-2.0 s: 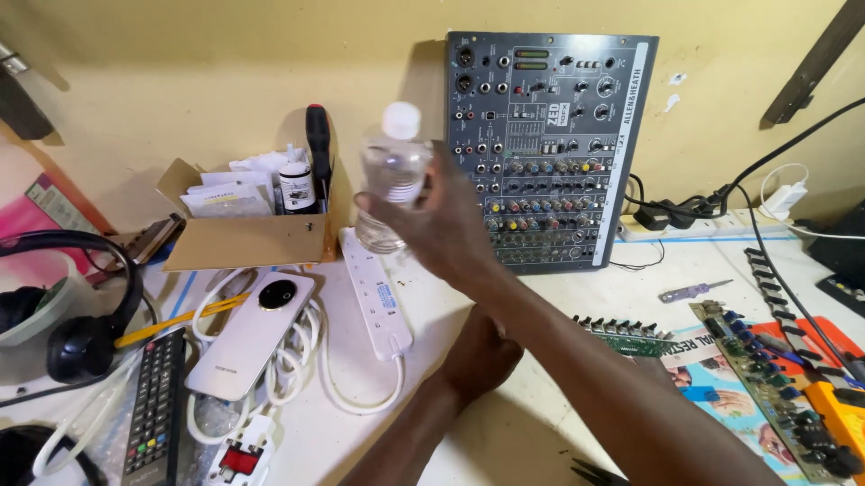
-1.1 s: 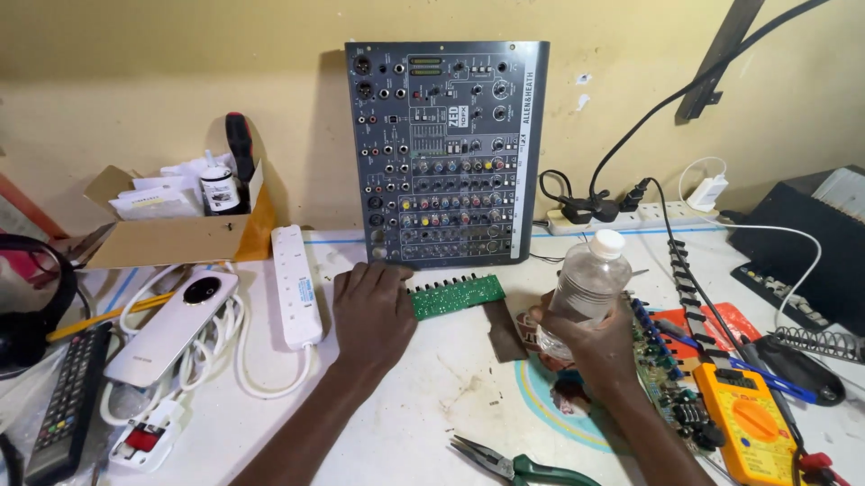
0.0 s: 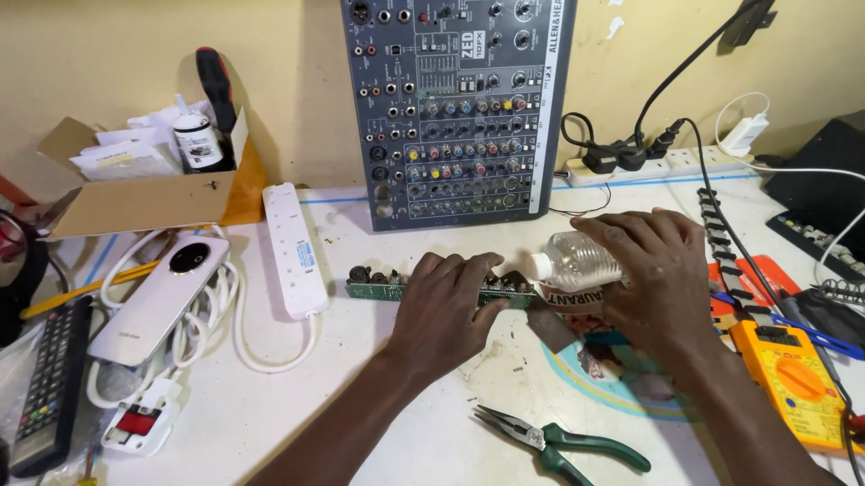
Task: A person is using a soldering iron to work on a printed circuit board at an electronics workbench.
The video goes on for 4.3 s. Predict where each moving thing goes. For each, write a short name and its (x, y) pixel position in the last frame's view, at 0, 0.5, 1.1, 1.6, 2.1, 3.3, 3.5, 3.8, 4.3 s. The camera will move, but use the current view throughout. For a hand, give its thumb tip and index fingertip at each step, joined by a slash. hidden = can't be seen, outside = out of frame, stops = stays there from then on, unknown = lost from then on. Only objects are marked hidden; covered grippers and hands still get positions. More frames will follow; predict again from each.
clear plastic bottle with white cap: (599, 255) (594, 259) (589, 259) (585, 258) (592, 258) (586, 209) stops
right hand: (622, 284)/(578, 220) (619, 290)/(570, 228) (620, 290)/(567, 228) (617, 289)/(565, 227) (615, 295)/(573, 226) (592, 231)/(630, 217) (523, 285)/(537, 271) (513, 290)/(522, 282) (514, 293)/(515, 282)

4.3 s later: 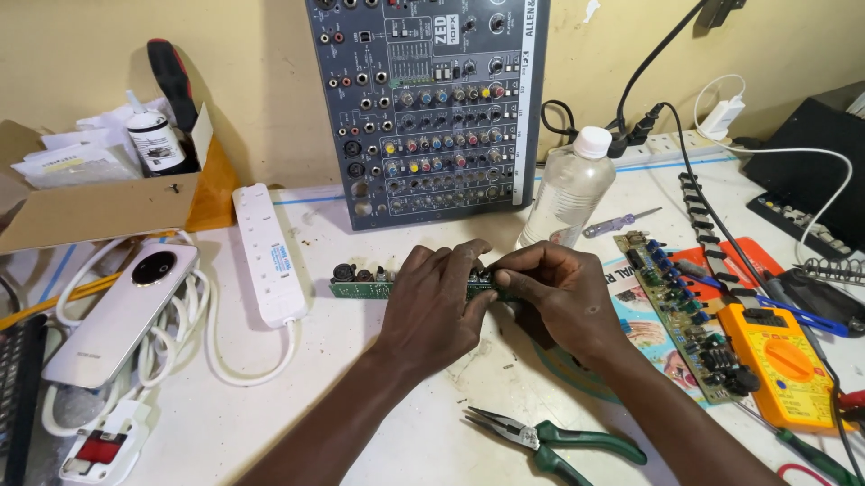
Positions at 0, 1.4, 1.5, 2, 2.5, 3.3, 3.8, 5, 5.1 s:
long green circuit board with knobs: (428, 286) (432, 216) (437, 217) (435, 225) (442, 219) (435, 219) (437, 221) stops
left hand: (491, 293)/(489, 249) (473, 262)/(462, 250) (475, 262)/(464, 252) (474, 262)/(462, 249) (485, 269)/(472, 255) (480, 263)/(467, 253) (483, 267)/(468, 256) stops
right hand: (499, 287)/(499, 276) (489, 274)/(492, 285) (490, 279)/(491, 283) (489, 278)/(487, 290) (496, 281)/(495, 286) (494, 286)/(491, 286) (493, 287)/(493, 278) (497, 273)/(499, 284) (499, 271)/(505, 286)

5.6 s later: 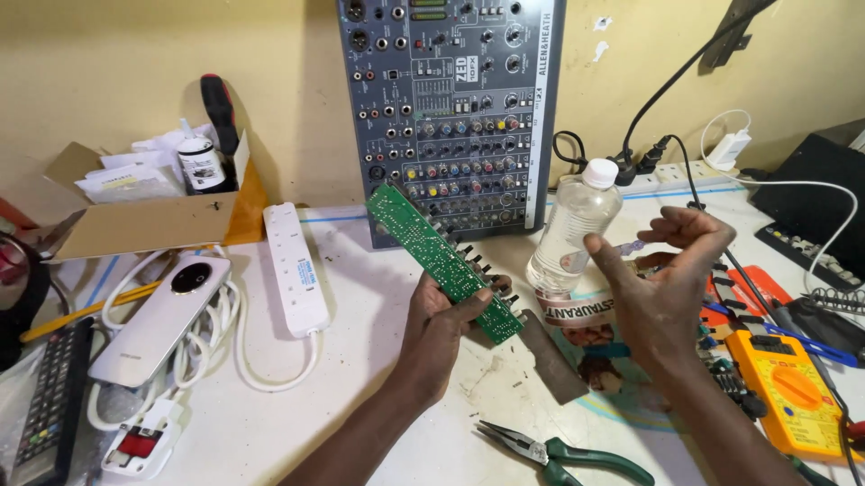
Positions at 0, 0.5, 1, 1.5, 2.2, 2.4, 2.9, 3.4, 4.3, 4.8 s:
clear plastic bottle with white cap: (576, 229) (592, 243) (610, 251) (604, 250) (601, 246) (598, 249) (594, 247) (594, 246) (604, 240) (606, 237)
long green circuit board with knobs: (445, 263) (466, 276) (469, 278) (467, 280) (467, 276) (468, 276) (466, 276) (471, 277) (473, 278) (480, 280)
left hand: (493, 291)/(469, 265) (507, 311)/(475, 288) (509, 314)/(477, 290) (507, 315)/(466, 293) (506, 314)/(453, 277) (507, 314)/(461, 283) (509, 315)/(472, 283) (512, 318)/(481, 281) (516, 323)/(478, 274) (520, 328)/(497, 285)
right hand: (594, 239)/(672, 217) (568, 268)/(610, 212) (624, 272)/(575, 229) (626, 270)/(571, 227) (620, 267)/(571, 226) (621, 267)/(567, 230) (620, 267)/(565, 229) (617, 265)/(565, 224) (626, 254)/(565, 227) (632, 255)/(570, 222)

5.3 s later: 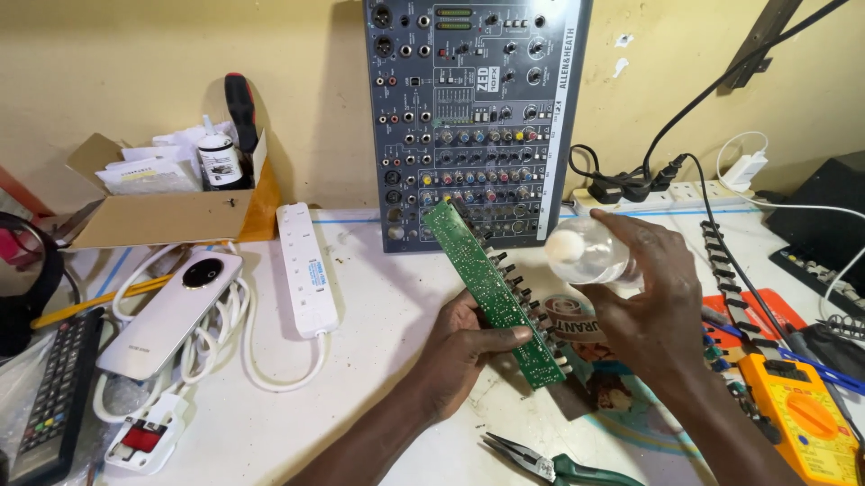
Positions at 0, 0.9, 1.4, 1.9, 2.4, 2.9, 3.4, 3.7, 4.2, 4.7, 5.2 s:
clear plastic bottle with white cap: (604, 254) (593, 232) stops
long green circuit board with knobs: (493, 292) (498, 307) (497, 322) (502, 315) (506, 311) (507, 313) (505, 321) (506, 325) (505, 302) (509, 316) (506, 332)
left hand: (531, 331)/(518, 298) (511, 302)/(502, 286) (508, 300)/(509, 295) (518, 305)/(517, 299) (527, 308)/(530, 300) (528, 310)/(532, 300) (507, 296)/(505, 311) (509, 301)/(516, 301) (520, 304)/(527, 301) (522, 314)/(510, 290) (494, 302)/(487, 273)
right hand: (587, 284)/(600, 218) (566, 273)/(598, 269) (530, 306)/(526, 296) (529, 299)/(533, 314) (533, 300)/(535, 311) (531, 296)/(544, 322) (537, 310)/(528, 304) (539, 317)/(529, 312) (536, 298)/(543, 310) (533, 306)/(537, 307) (528, 317)/(525, 313)

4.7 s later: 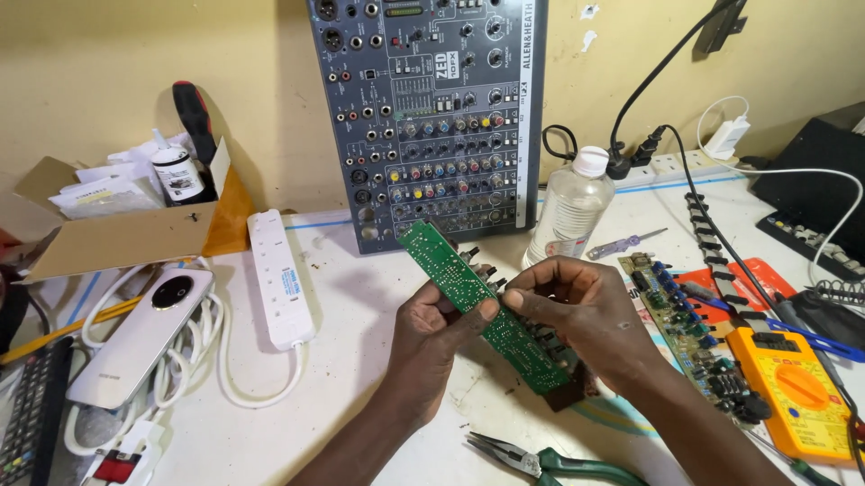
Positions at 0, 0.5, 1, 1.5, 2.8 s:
long green circuit board with knobs: (484, 308) (482, 324) (485, 337) (452, 344) (452, 339)
left hand: (494, 306)/(483, 281) (465, 296)/(459, 265) (456, 292)/(445, 264) (421, 267)/(409, 270) (451, 252)/(432, 261)
right hand: (508, 296)/(513, 296) (505, 307)/(503, 303) (487, 304)/(496, 313) (439, 284)/(454, 298) (470, 283)/(494, 314)

